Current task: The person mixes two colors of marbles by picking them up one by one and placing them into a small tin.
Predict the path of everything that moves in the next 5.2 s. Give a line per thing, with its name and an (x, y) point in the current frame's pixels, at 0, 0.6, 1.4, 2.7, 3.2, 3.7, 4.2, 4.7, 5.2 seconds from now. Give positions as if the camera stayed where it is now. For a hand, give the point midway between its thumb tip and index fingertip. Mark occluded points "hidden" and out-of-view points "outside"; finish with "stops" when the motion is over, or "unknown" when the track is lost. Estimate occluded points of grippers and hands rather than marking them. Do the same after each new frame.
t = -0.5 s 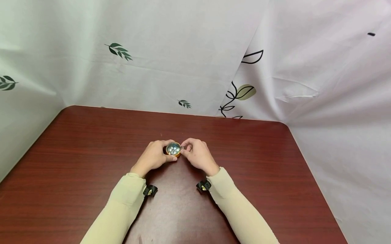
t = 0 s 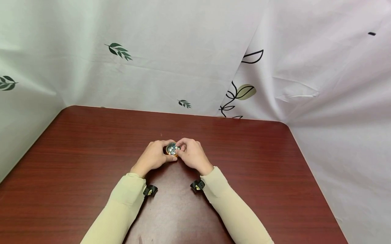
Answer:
right hand: (172, 150) (169, 149) (169, 149) (177, 149) (183, 148) (191, 149) (198, 151) (200, 155) (201, 158)

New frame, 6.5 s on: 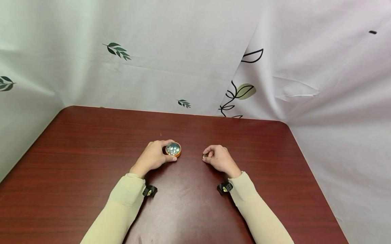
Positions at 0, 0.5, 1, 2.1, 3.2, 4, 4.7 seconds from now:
small glass marble: (204, 156) (204, 156) (204, 155) (198, 150) (185, 149) (179, 148) (176, 149)
right hand: (201, 158) (201, 158) (200, 158) (194, 153) (181, 152) (174, 151) (171, 151)

